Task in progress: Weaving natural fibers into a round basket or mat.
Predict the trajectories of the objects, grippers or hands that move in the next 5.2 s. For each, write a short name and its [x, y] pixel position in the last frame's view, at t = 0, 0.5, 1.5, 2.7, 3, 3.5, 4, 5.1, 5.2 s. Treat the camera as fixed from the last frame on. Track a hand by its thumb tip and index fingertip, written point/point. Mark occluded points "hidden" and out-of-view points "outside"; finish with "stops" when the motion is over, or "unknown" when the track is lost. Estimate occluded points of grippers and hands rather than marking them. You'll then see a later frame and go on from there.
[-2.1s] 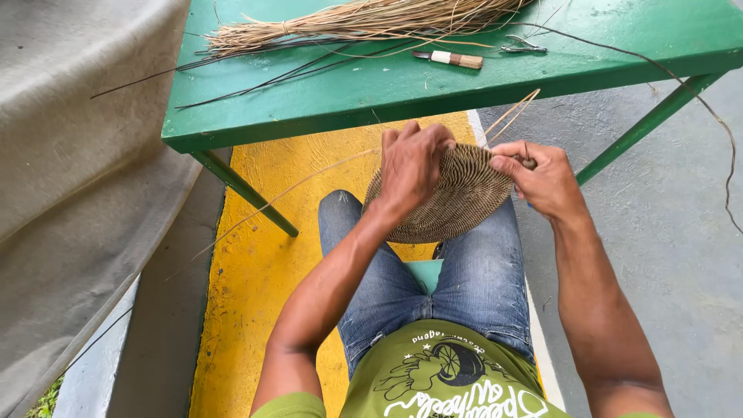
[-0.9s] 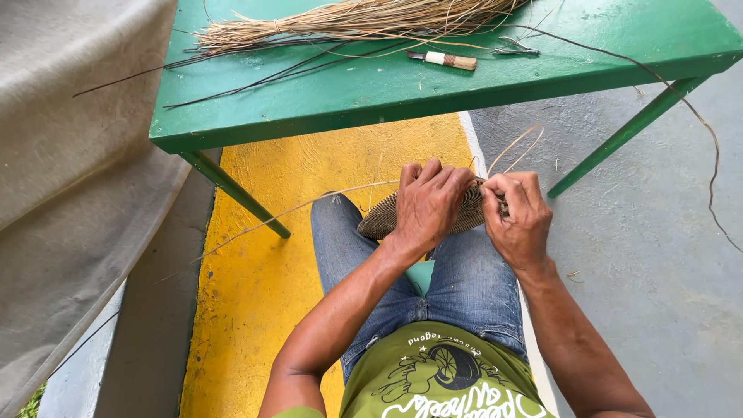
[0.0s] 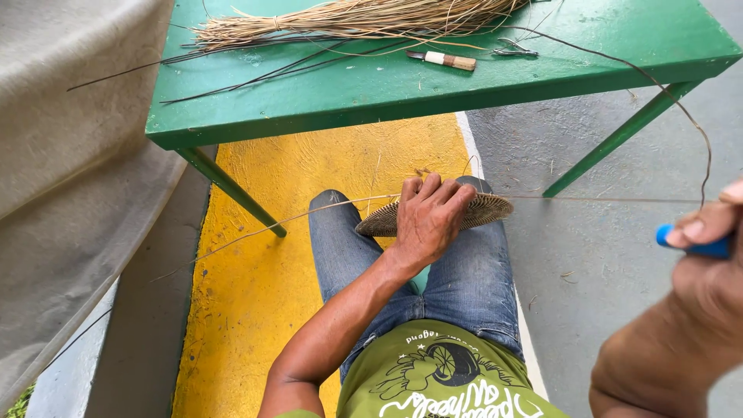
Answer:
blue-handled awl: [700, 240] [538, 213] [527, 224] [534, 211] [529, 213] [526, 180] [514, 208] [527, 193] [524, 197]
light tan weaving strand: [580, 199] [518, 196] [536, 238] [530, 163] [538, 145] [505, 124] [497, 138] [526, 199] [528, 200]
left hand: [467, 202]/[470, 192] [462, 215]/[466, 193] [465, 221]/[464, 212] [466, 199]/[478, 185] [469, 198]/[475, 186] [461, 197]/[489, 176] [461, 197]/[489, 172] [460, 196]/[470, 183] [459, 198]/[470, 183]
right hand: outside/[698, 221] [516, 189]/[510, 177] [494, 207]/[488, 204] [501, 198]/[505, 186] [503, 184]/[512, 189] [485, 171]/[482, 168] [489, 188]/[492, 185] [499, 170]/[498, 163] [497, 167]/[496, 158]

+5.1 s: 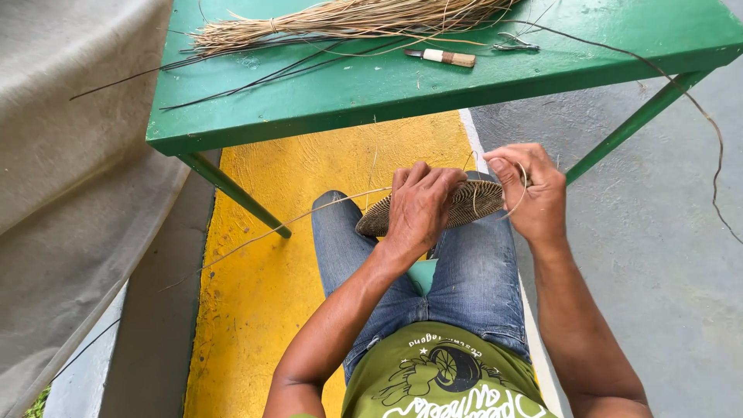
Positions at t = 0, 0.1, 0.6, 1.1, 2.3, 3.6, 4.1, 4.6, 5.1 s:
blue-handled awl: [522, 186] [519, 190] [519, 188] [515, 188] [522, 197] [522, 183] [513, 185] [504, 211] [511, 165]
light tan weaving strand: [521, 192] [524, 192] [513, 209] [497, 155] [488, 167] [514, 192] [503, 192] [497, 158] [490, 137]
left hand: [455, 191]/[463, 177] [453, 193]/[464, 176] [456, 191]/[460, 174] [454, 179]/[473, 159] [456, 182]/[479, 159] [454, 189]/[460, 173] [461, 187]/[460, 176] [462, 187]/[473, 171] [453, 189]/[478, 165]
right hand: [493, 163]/[491, 155] [491, 160]/[491, 151] [484, 170]/[483, 166] [486, 167]/[491, 159] [495, 178]/[498, 178] [492, 160]/[493, 156] [483, 171]/[479, 169] [476, 190]/[483, 179] [477, 162]/[475, 159]

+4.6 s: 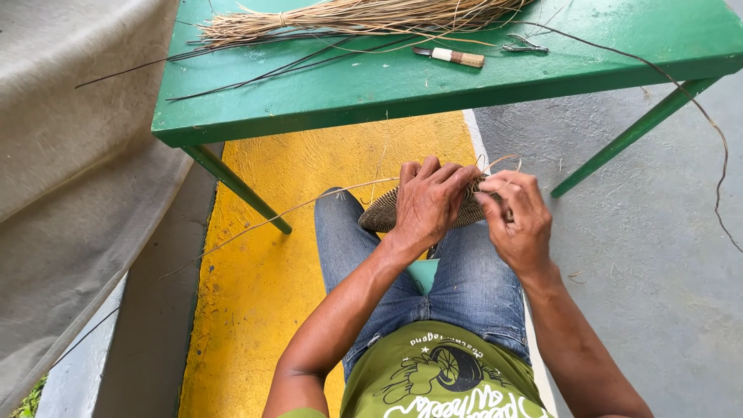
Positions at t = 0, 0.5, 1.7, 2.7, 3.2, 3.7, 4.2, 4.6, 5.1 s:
blue-handled awl: [509, 212] [517, 166] [521, 188] [513, 189] [528, 192] [519, 191] [524, 210] [579, 243] [531, 185]
light tan weaving strand: [504, 159] [497, 138] [494, 198] [497, 194] [514, 149] [488, 147] [493, 187] [516, 195] [508, 195]
right hand: [482, 191]/[489, 180] [484, 162]/[482, 160] [492, 163]/[492, 159] [481, 177]/[478, 170] [501, 168]/[506, 167] [502, 163]/[506, 160] [510, 182]/[513, 177] [569, 206]/[579, 210] [501, 162]/[499, 155]

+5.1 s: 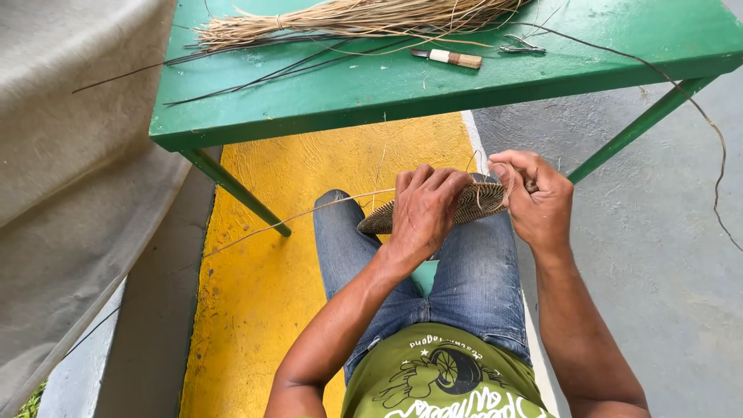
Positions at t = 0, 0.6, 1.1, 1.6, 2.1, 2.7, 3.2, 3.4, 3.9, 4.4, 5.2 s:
blue-handled awl: [528, 187] [521, 193] [522, 194] [515, 169] [502, 204] [559, 239] [519, 195] [523, 191] [519, 193] [523, 211] [555, 242]
light tan weaving strand: [505, 197] [509, 199] [503, 188] [486, 155] [482, 178] [505, 200] [490, 197] [501, 197] [498, 201] [500, 188] [501, 200]
right hand: [498, 165]/[496, 158] [491, 174]/[491, 168] [486, 182]/[482, 178] [488, 158]/[489, 158] [472, 185]/[481, 178] [541, 204]/[550, 199] [493, 171]/[491, 160] [492, 169]/[493, 161] [486, 175]/[486, 169] [500, 194]/[506, 159] [545, 209]/[553, 207]

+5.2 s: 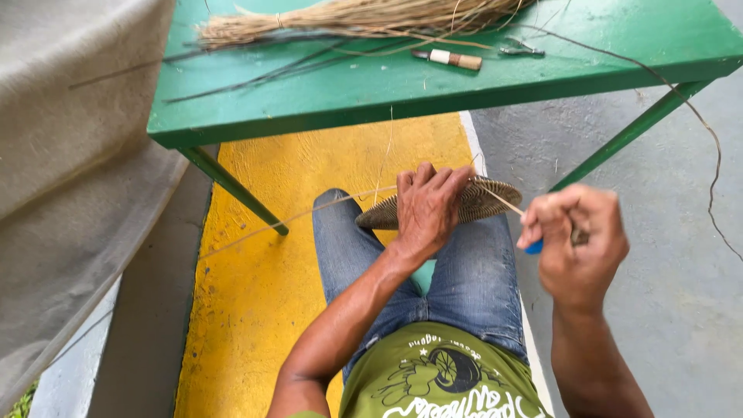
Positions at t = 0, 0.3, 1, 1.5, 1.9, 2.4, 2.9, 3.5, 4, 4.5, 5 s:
round woven fiber mat: [438, 204] [434, 205] [434, 210] [436, 210] [437, 214] [439, 220] [434, 226] [435, 222] [437, 212] [434, 209] [440, 212]
blue-handled awl: [555, 242] [525, 200] [526, 196] [524, 197] [521, 204] [518, 225] [516, 251] [536, 234] [534, 219] [531, 229] [545, 204]
light tan weaving strand: [502, 200] [494, 199] [504, 202] [502, 203] [500, 206] [497, 233] [491, 247] [515, 228] [509, 197] [517, 184] [514, 172]
left hand: [462, 187]/[472, 172] [461, 192]/[479, 175] [460, 199]/[471, 177] [465, 202]/[470, 188] [466, 208]/[470, 197] [463, 225]/[467, 214] [450, 250]/[428, 245] [467, 220]/[466, 211] [483, 205]/[468, 206] [480, 199]/[484, 188] [485, 207]/[513, 189]
right hand: [545, 209]/[553, 207] [502, 175]/[500, 162] [494, 176]/[496, 168] [492, 181]/[494, 173] [488, 187]/[493, 167] [486, 211]/[488, 188] [480, 241]/[490, 232] [498, 226]/[502, 219] [504, 203]/[506, 201] [502, 209]/[513, 201] [513, 176]/[512, 176]

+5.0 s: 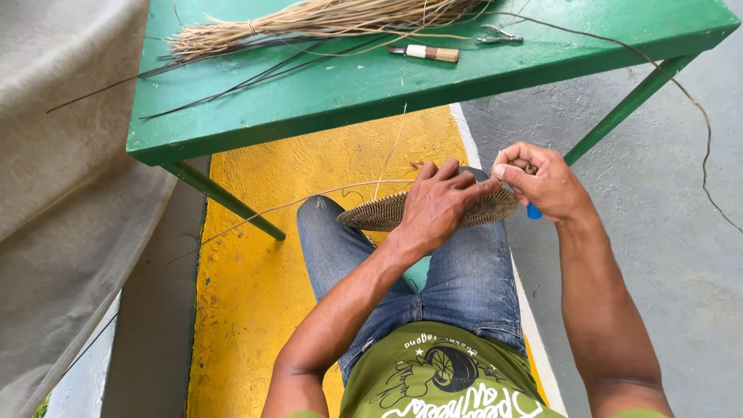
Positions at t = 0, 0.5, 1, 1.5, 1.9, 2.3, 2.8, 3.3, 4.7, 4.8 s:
blue-handled awl: [532, 193] [507, 204] [520, 213] [533, 203] [525, 194] [517, 212] [520, 214] [522, 210] [523, 202] [524, 202]
light tan weaving strand: [499, 163] [489, 160] [494, 183] [518, 165] [499, 187] [498, 197] [496, 201] [497, 195] [501, 188] [500, 190]
left hand: [472, 199]/[499, 180] [470, 189]/[491, 170] [468, 188]/[490, 171] [461, 187]/[466, 180] [453, 195]/[464, 181] [458, 195]/[462, 184] [467, 199]/[463, 190] [468, 199]/[466, 191] [483, 202]/[469, 194] [481, 202]/[469, 194]
right hand: [497, 167]/[497, 166] [483, 183]/[492, 179] [509, 181]/[513, 178] [527, 156]/[529, 150] [494, 174]/[497, 167] [491, 180]/[494, 176] [488, 188]/[483, 190] [486, 187]/[479, 188] [499, 180]/[495, 169] [494, 181]/[491, 171]

